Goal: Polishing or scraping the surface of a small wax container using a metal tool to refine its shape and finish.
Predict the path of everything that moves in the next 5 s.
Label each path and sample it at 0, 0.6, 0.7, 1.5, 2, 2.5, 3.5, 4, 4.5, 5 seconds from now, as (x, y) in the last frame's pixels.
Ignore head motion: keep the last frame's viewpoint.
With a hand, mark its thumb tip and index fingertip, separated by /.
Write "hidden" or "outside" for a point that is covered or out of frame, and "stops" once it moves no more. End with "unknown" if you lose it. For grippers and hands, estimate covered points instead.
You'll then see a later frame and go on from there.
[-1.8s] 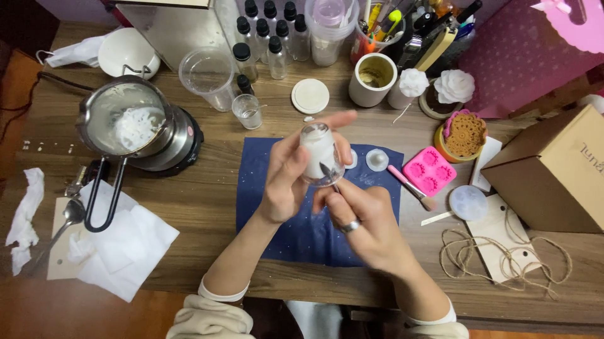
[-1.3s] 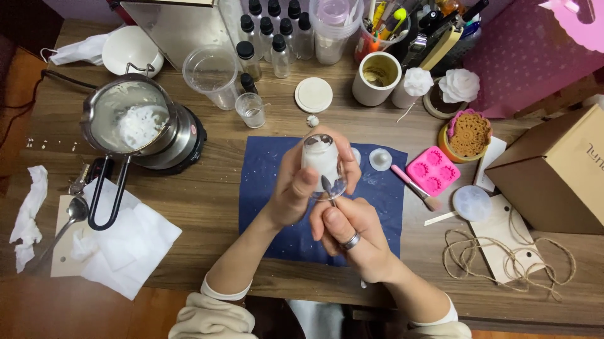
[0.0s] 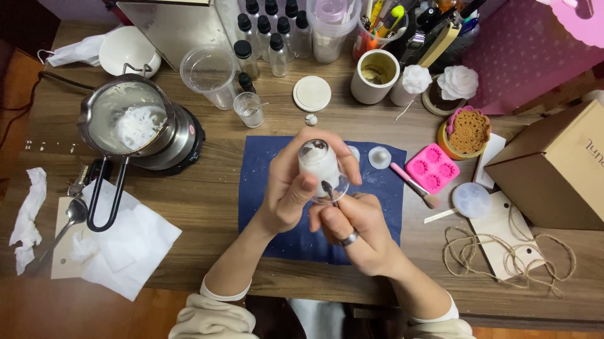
small clear glass with white wax: (320, 170) (317, 175) (320, 182) (322, 174) (328, 182) (327, 167) (336, 157) (323, 175) (318, 172) (321, 177)
thin metal sculpting tool: (335, 204) (329, 211) (329, 217) (334, 209) (334, 217) (339, 199) (345, 190) (333, 207) (332, 206) (331, 212)
left hand: (312, 180)/(351, 153) (293, 184)/(346, 158) (299, 194)/(353, 169) (296, 186)/(339, 157) (296, 176)/(362, 169) (305, 174)/(345, 146) (334, 173)/(352, 124) (309, 183)/(348, 153) (316, 177)/(346, 159) (296, 177)/(348, 164)
right hand: (324, 208)/(315, 231) (323, 217)/(313, 248) (323, 223)/(312, 252) (325, 215)/(315, 231) (326, 224)/(316, 250) (330, 204)/(316, 221) (336, 192)/(328, 220) (330, 215)/(321, 249) (321, 209)/(310, 226) (327, 219)/(321, 254)

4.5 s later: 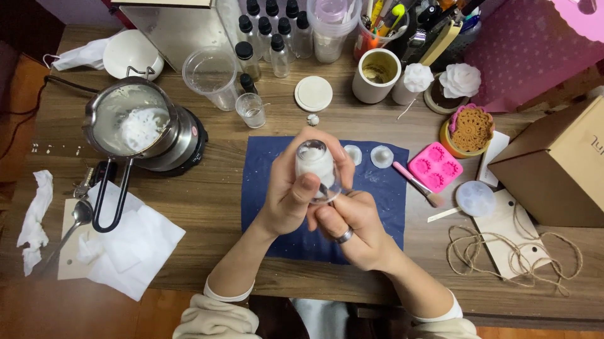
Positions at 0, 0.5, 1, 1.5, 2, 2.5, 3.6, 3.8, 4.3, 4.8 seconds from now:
small clear glass with white wax: (316, 170) (319, 175) (315, 172) (320, 165) (322, 179) (318, 166) (327, 171) (328, 175) (333, 180) (330, 160)
thin metal sculpting tool: (331, 204) (331, 211) (330, 207) (338, 198) (333, 219) (332, 200) (341, 203) (337, 211) (337, 216) (341, 191)
left hand: (314, 176)/(344, 158) (293, 175)/(347, 163) (302, 183)/(337, 157) (303, 168)/(345, 127) (303, 192)/(345, 155) (299, 172)/(335, 134) (320, 189)/(340, 144) (314, 187)/(344, 149) (318, 194)/(357, 153) (319, 167)/(349, 129)
right hand: (321, 208)/(310, 225) (327, 218)/(321, 252) (320, 213)/(312, 236) (334, 204)/(324, 233) (327, 227)/(316, 247) (325, 209)/(316, 228) (334, 213)/(322, 232) (335, 221)/(323, 244) (329, 222)/(316, 240) (333, 200)/(318, 219)

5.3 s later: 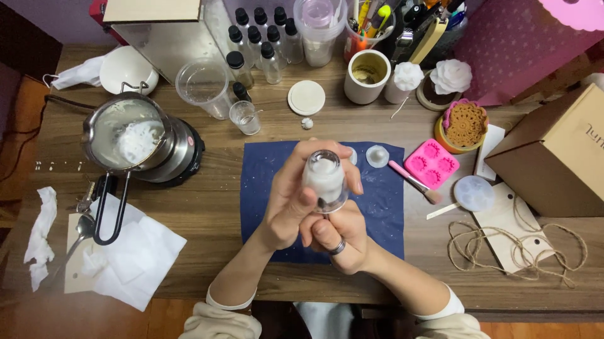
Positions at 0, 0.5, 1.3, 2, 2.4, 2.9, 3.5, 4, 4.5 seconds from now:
small clear glass with white wax: (325, 180) (324, 164) (310, 186) (304, 179) (306, 189) (301, 187) (306, 179) (307, 181) (318, 190)
thin metal sculpting tool: (326, 218) (333, 199) (324, 224) (323, 206) (322, 220) (317, 223) (325, 210) (325, 218) (331, 225)
left hand: (309, 193)/(344, 155) (297, 183)/(334, 133) (294, 196)/(346, 176) (299, 191)/(326, 161) (290, 196)/(330, 167) (282, 193)/(328, 166) (266, 208)/(322, 155) (286, 193)/(319, 150) (309, 230)/(343, 165)
right hand: (323, 223)/(308, 242) (322, 204)/(313, 221) (317, 232)/(310, 261) (313, 208)/(316, 242) (312, 225)/(306, 251) (314, 234)/(312, 265) (314, 215)/(304, 239) (316, 225)/(311, 251) (320, 231)/(312, 253)

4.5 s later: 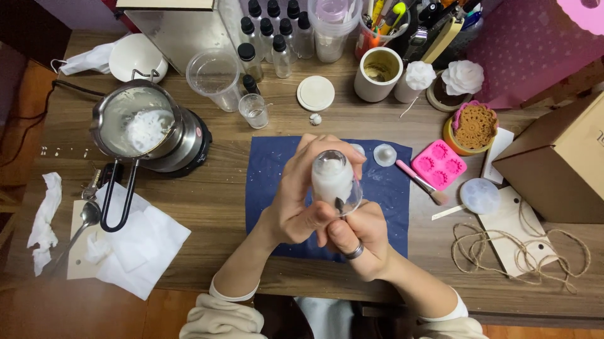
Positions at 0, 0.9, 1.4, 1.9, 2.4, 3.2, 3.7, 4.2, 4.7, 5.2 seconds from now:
small clear glass with white wax: (334, 182) (331, 178) (341, 181) (334, 176) (340, 180) (335, 180) (338, 170) (335, 168) (341, 174) (338, 173)
thin metal sculpting tool: (343, 218) (339, 211) (342, 215) (339, 208) (337, 212) (341, 210) (339, 207) (341, 198) (343, 209) (342, 207)
left hand: (326, 220)/(358, 158) (306, 183)/(346, 146) (322, 192)/(365, 152) (317, 185)/(353, 146) (328, 197)/(357, 148) (303, 184)/(355, 154) (321, 184)/(363, 145) (336, 192)/(358, 143) (327, 190)/(371, 143) (334, 196)/(361, 153)
right hand: (332, 223)/(322, 245) (330, 217)/(317, 243) (331, 219)/(318, 240) (330, 212)/(320, 235) (329, 217)/(312, 239) (344, 219)/(317, 241) (337, 217)/(319, 240) (342, 211)/(329, 237) (344, 220)/(325, 246) (343, 213)/(326, 240)

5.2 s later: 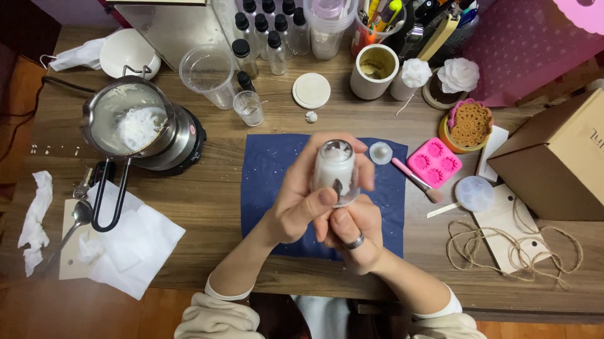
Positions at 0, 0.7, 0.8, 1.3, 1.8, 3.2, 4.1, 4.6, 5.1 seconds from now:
small clear glass with white wax: (335, 171) (337, 176) (339, 179) (339, 172) (335, 169) (350, 177) (354, 189) (349, 182) (345, 178)
thin metal sculpting tool: (339, 205) (339, 213) (341, 215) (341, 203) (341, 207) (352, 208) (355, 222) (356, 211) (352, 208)
left hand: (331, 195)/(358, 150) (331, 200)/(363, 147) (336, 205)/(367, 151) (318, 191)/(360, 146) (317, 189)/(355, 137) (348, 203)/(374, 142) (343, 214)/(376, 153) (337, 221)/(364, 141) (340, 207)/(373, 135)
right hand: (340, 212)/(323, 239) (338, 221)/(319, 246) (340, 222)/(322, 248) (342, 212)/(323, 238) (344, 217)/(326, 243) (351, 218)/(334, 247) (354, 230)/(337, 259) (357, 222)/(343, 248) (354, 218)/(336, 248)

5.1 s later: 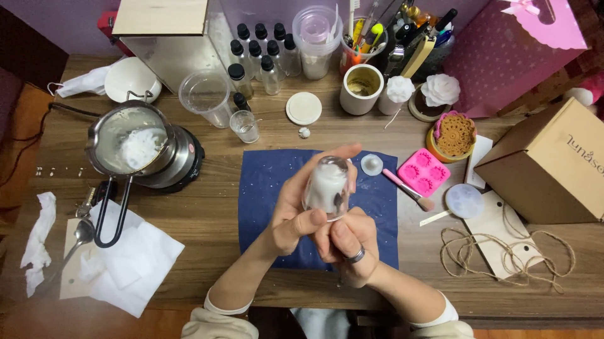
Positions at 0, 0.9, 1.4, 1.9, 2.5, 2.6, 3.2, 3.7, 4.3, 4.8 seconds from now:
small clear glass with white wax: (327, 187) (303, 177) (327, 183) (321, 173) (326, 178) (328, 181) (311, 176) (313, 185) (314, 193) (308, 186)
thin metal sculpting tool: (338, 217) (325, 207) (328, 207) (323, 204) (324, 212) (324, 215) (316, 213) (326, 215) (325, 222) (322, 215)
left hand: (322, 214)/(354, 148) (303, 201)/(328, 166) (333, 212)/(349, 168) (297, 183)/(337, 156) (320, 205)/(342, 156) (308, 204)/(343, 160) (309, 194)/(336, 170) (287, 191)/(337, 165) (291, 204)/(336, 165) (284, 196)/(328, 163)
right hand: (339, 225)/(325, 255) (325, 219)/(310, 247) (328, 222)/(309, 247) (325, 214)/(305, 239) (324, 222)/(305, 247) (324, 225)/(302, 248) (312, 220)/(297, 243) (323, 224)/(304, 244) (323, 228)/(306, 249) (323, 221)/(306, 242)

